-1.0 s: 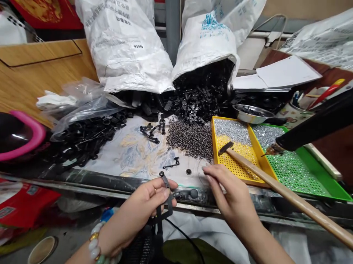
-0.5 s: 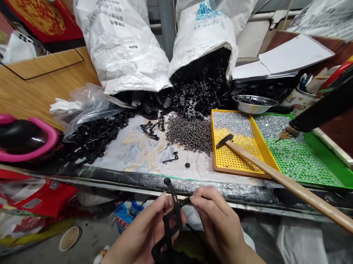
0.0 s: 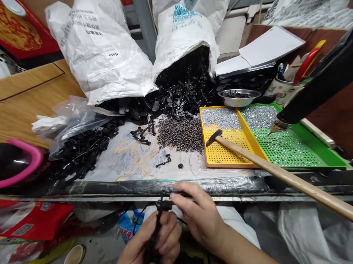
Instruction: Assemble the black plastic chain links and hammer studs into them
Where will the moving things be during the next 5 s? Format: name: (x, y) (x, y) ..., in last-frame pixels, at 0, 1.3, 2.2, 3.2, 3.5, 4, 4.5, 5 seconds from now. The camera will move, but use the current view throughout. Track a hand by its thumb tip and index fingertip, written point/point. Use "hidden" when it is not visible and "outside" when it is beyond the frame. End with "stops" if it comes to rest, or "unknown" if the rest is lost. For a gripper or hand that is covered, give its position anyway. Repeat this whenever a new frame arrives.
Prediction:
black plastic link assembly: (162, 209) (164, 168) (161, 170) (162, 169) (161, 168) (161, 170) (162, 169) (159, 167)
wooden-handled hammer: (276, 172) (272, 167) (249, 189) (245, 183) (244, 184) (239, 187) (236, 188) (287, 176)
left hand: (161, 213)/(165, 226) (171, 168)/(169, 176) (167, 168)/(165, 176) (168, 168)/(165, 177) (169, 168)/(165, 177) (169, 168)/(164, 178) (170, 169)/(164, 178) (164, 169)/(162, 180)
right hand: (185, 205)/(172, 198) (243, 153)/(240, 146) (214, 177)/(203, 161) (206, 172)/(194, 158) (208, 173)/(196, 159) (206, 174)/(195, 160) (209, 176)/(194, 160) (248, 159)/(233, 146)

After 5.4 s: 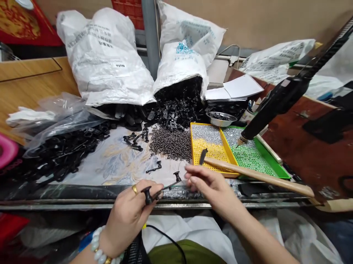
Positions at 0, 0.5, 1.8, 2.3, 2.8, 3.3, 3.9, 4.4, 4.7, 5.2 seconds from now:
black plastic link assembly: (159, 190) (165, 198) (173, 199) (157, 190) (155, 198) (157, 199) (163, 188) (156, 179) (155, 179) (155, 186)
left hand: (154, 195)/(164, 190) (156, 201)/(169, 196) (161, 202)/(170, 195) (158, 193)/(159, 198) (159, 194)/(165, 199) (156, 196)/(160, 203) (164, 189)/(165, 194) (156, 180)/(160, 177) (156, 185)/(158, 178) (152, 184)/(155, 180)
right hand: (193, 177)/(186, 170) (181, 181)/(178, 177) (179, 182)/(179, 181) (183, 185)/(174, 182) (180, 189)/(176, 189) (175, 202)/(170, 194) (185, 184)/(184, 180) (180, 186)/(177, 183) (177, 189)/(174, 186) (180, 188)/(174, 184)

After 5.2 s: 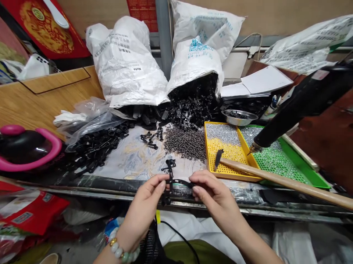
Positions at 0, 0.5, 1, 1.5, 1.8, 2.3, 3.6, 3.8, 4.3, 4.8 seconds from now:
black plastic link assembly: (172, 183) (172, 184) (175, 193) (174, 192) (167, 174) (178, 172) (170, 177) (171, 174) (171, 175) (175, 179)
left hand: (169, 181)/(171, 177) (174, 178)/(173, 177) (177, 180)/(178, 181) (174, 180)/(176, 182) (162, 169)/(167, 170) (164, 166)/(172, 163) (173, 177)/(173, 167) (170, 176)/(171, 165) (171, 178)/(172, 165) (171, 179)/(178, 168)
right hand: (196, 187)/(190, 183) (177, 204)/(177, 193) (174, 219)/(183, 211) (174, 212)/(179, 209) (209, 173)/(206, 169) (192, 180)/(195, 179) (185, 190)/(181, 197) (183, 196)/(180, 194) (182, 204)/(182, 205) (183, 206)/(186, 209)

